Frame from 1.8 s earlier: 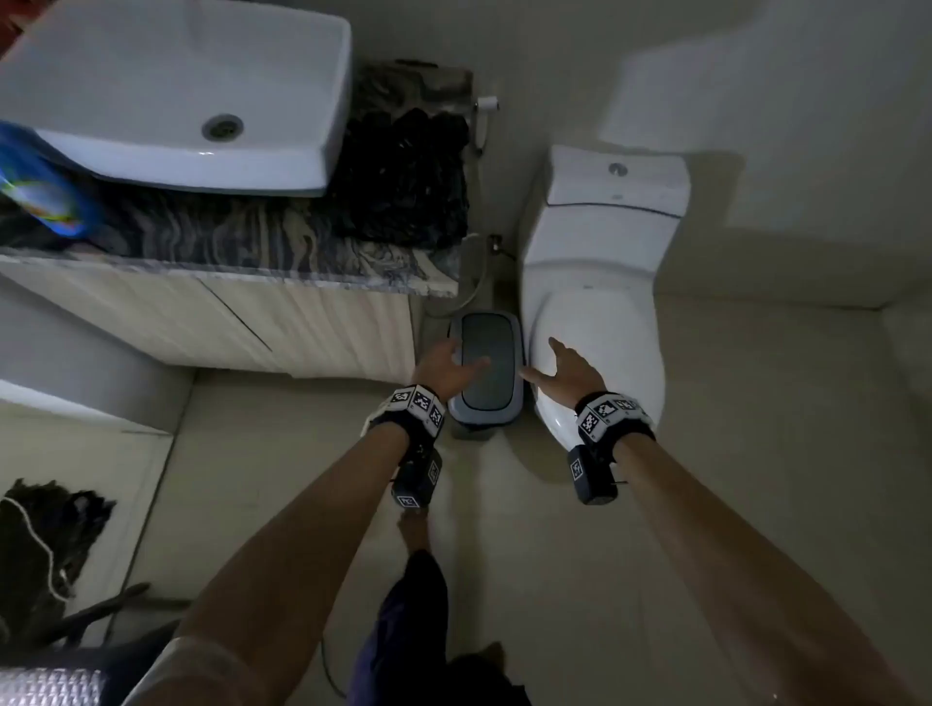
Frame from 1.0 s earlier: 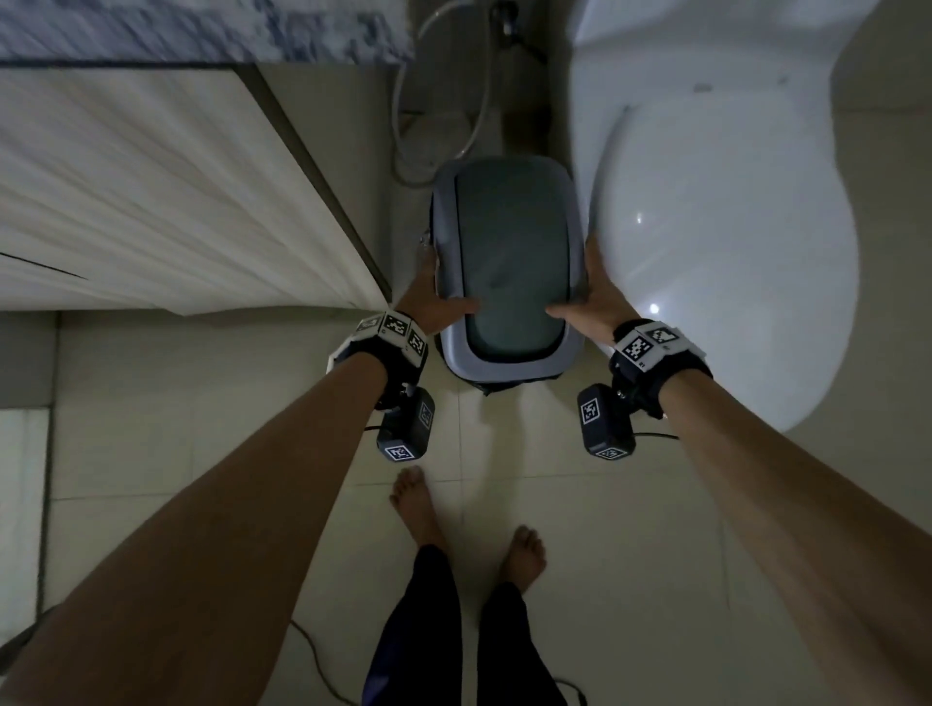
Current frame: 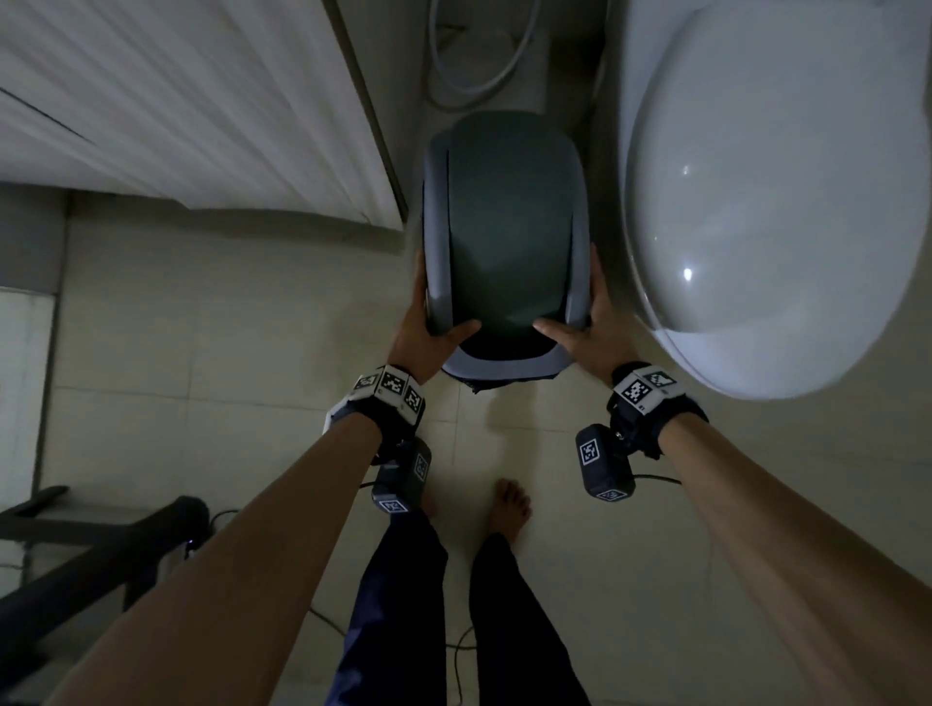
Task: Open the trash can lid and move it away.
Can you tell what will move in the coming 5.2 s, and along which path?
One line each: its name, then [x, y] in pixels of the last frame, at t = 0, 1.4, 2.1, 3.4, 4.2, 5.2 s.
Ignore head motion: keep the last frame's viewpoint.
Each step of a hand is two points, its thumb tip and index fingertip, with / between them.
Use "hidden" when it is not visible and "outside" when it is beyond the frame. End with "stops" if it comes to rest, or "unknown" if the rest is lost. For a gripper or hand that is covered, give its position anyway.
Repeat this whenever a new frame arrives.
gray-green trash can lid: [508, 243] [436, 315] [351, 302] [249, 293] [554, 390] [532, 376]
dark green trash can: [507, 269] [437, 336] [362, 321] [279, 319] [273, 312] [273, 312]
left hand: [479, 319]/[422, 255] [381, 277]/[336, 263] [276, 287]/[240, 279] [162, 285]/[130, 285] [512, 379]/[444, 308] [512, 372]/[482, 334]
right hand: [539, 323]/[593, 250] [493, 283]/[565, 274] [384, 283]/[469, 242] [270, 306]/[366, 240] [596, 432]/[695, 375] [549, 392]/[593, 383]

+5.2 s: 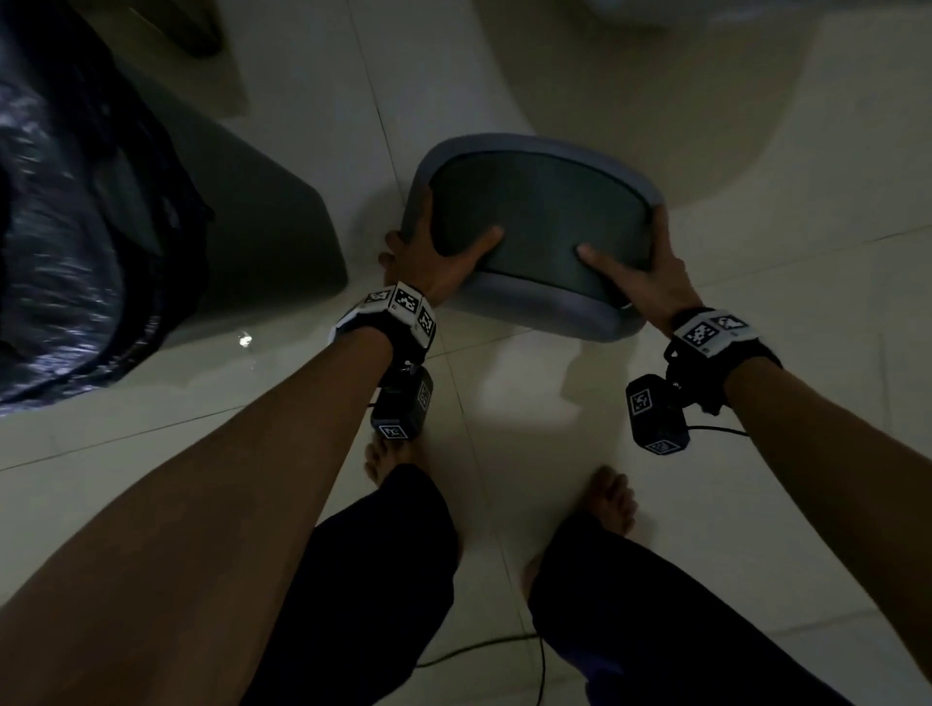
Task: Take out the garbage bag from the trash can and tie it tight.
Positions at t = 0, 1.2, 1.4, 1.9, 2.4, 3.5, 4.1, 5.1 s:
gray-green trash can lid: [536, 230] [60, 372] stops
black garbage bag with trash: [80, 233] [166, 222] [193, 212] [235, 210] [220, 220] [263, 211] [232, 219] [259, 224]
left hand: [497, 233]/[424, 189] outside outside outside outside outside outside outside
right hand: [576, 244]/[648, 202] outside outside [62, 109]/[51, 54] outside [61, 69]/outside outside outside

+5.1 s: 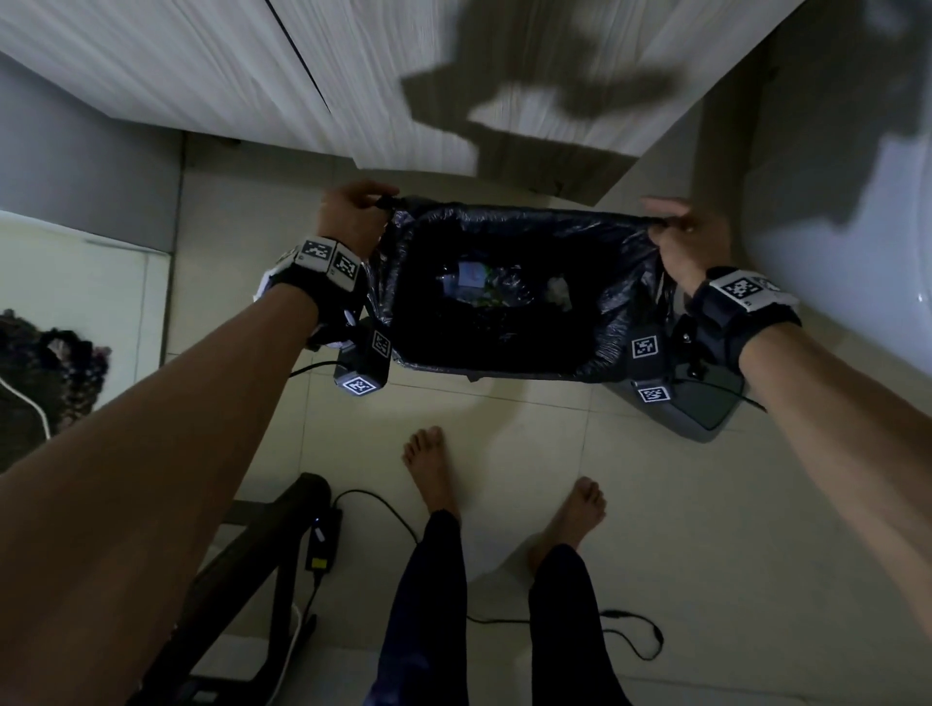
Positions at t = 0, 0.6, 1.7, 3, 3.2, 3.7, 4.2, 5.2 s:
black garbage bag with trash: [517, 291] [515, 303] [541, 287] [557, 284] [556, 290] [559, 297] [557, 291] [556, 301]
left hand: [391, 207]/[395, 191] [399, 315]/[386, 271] [479, 219]/[463, 199] [541, 234]/[539, 197] [551, 240]/[534, 199] [554, 255]/[530, 206] [550, 242]/[545, 211] [547, 237]/[535, 231]
right hand: [658, 232]/[637, 203] [635, 321]/[635, 265] [666, 254]/[629, 205] [615, 219]/[600, 218] [626, 218]/[603, 215] [607, 246]/[602, 231] [609, 242]/[598, 208] [602, 245]/[598, 241]

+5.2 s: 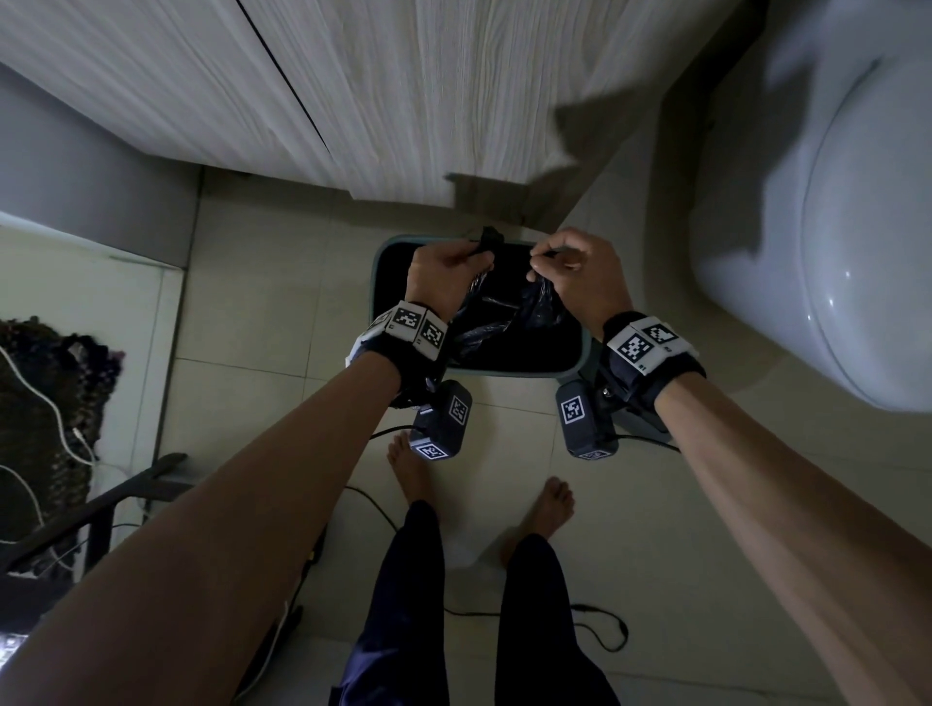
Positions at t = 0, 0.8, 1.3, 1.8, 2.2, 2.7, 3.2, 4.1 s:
black garbage bag with trash: [502, 306] [495, 303] [497, 303] [495, 311] [494, 313] [474, 315] stops
left hand: [494, 256]/[488, 252] [478, 269]/[486, 250] [503, 290]/[480, 262] [480, 289]/[491, 284] [491, 287]/[481, 283] [441, 297]/[433, 299] [411, 307]/[408, 307] [449, 300]/[445, 295]
right hand: [535, 264]/[532, 260] [500, 254]/[505, 252] [498, 264]/[506, 252] [512, 281]/[505, 286] [513, 293]/[500, 288] [545, 285]/[537, 289] [564, 296]/[556, 299] [512, 290]/[509, 292]

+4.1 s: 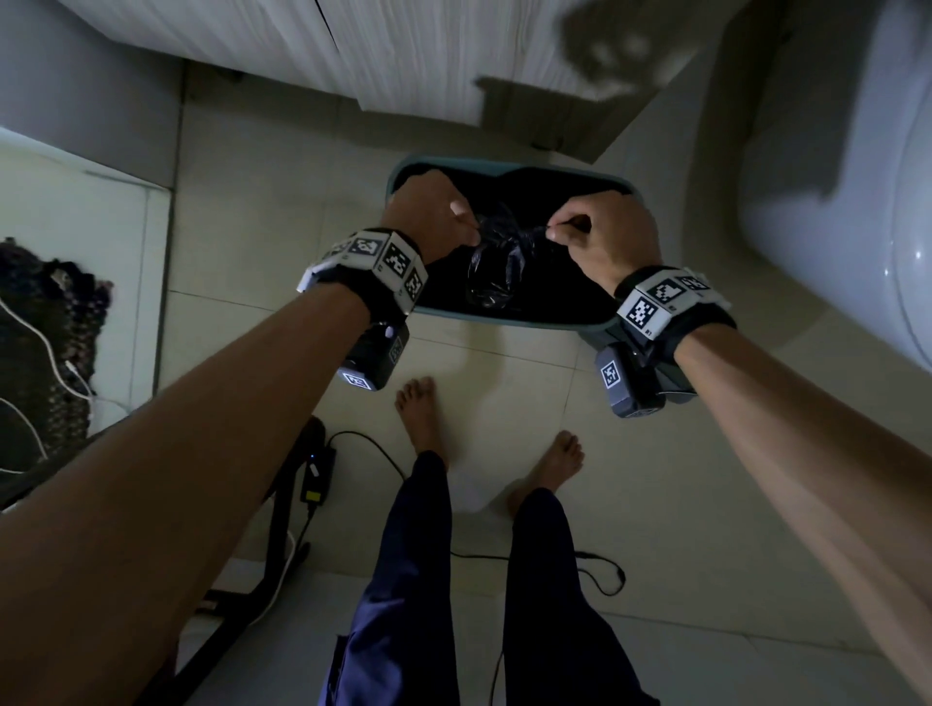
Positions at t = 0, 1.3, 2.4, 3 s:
black garbage bag with trash: [502, 255] [522, 255] [527, 243] [505, 246]
left hand: [478, 236]/[473, 230] [463, 234]/[460, 233] [551, 186]/[539, 194] [540, 146]/[529, 154]
right hand: [553, 226]/[548, 229] [605, 230]/[605, 241] [565, 231]/[590, 168] [526, 200]/[527, 211]

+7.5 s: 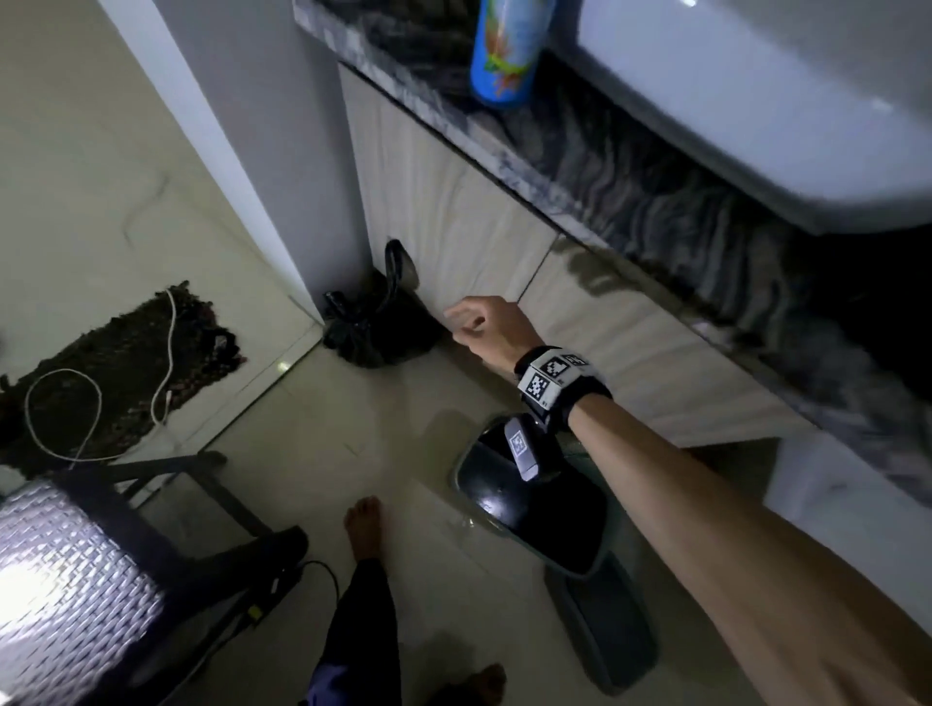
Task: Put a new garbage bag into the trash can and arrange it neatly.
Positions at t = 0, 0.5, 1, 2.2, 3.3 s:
empty black garbage bag: [881, 313] [881, 313] [862, 281] outside outside
right hand: [457, 335]/[446, 321] [898, 245]/[871, 229] outside outside unknown

